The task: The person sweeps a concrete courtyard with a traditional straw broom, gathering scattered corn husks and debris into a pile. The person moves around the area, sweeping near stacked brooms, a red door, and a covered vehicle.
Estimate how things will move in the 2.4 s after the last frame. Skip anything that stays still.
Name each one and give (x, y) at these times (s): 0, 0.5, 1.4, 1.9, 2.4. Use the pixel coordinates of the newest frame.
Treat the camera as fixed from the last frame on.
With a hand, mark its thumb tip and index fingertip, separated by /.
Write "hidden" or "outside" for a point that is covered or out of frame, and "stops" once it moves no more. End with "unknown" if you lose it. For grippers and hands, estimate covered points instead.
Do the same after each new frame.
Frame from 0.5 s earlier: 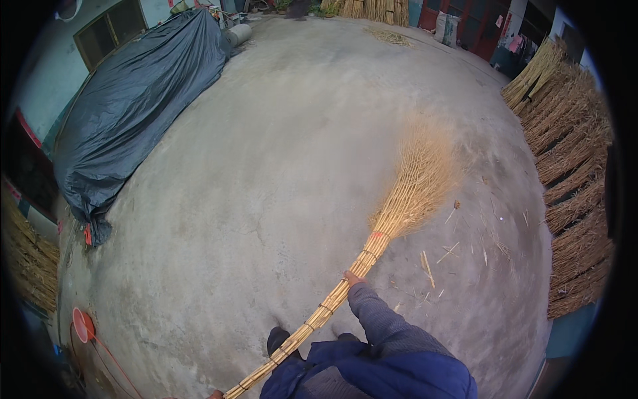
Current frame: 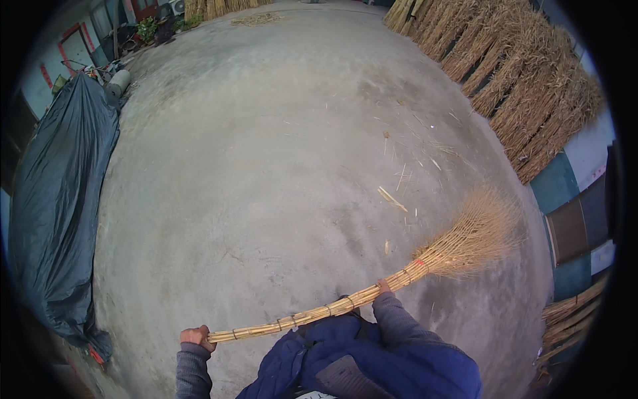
long straw broom: (401, 278) (352, 325) (324, 151) (350, 194) (298, 200)
left hand: (211, 336)/(206, 337) (229, 244)/(225, 241) (167, 235)/(160, 236) (165, 158)/(161, 155) (207, 93)/(205, 89)
right hand: (380, 279)/(379, 283) (365, 329)/(358, 330) (308, 167)/(311, 172) (334, 206)/(334, 217) (320, 246)/(316, 248)

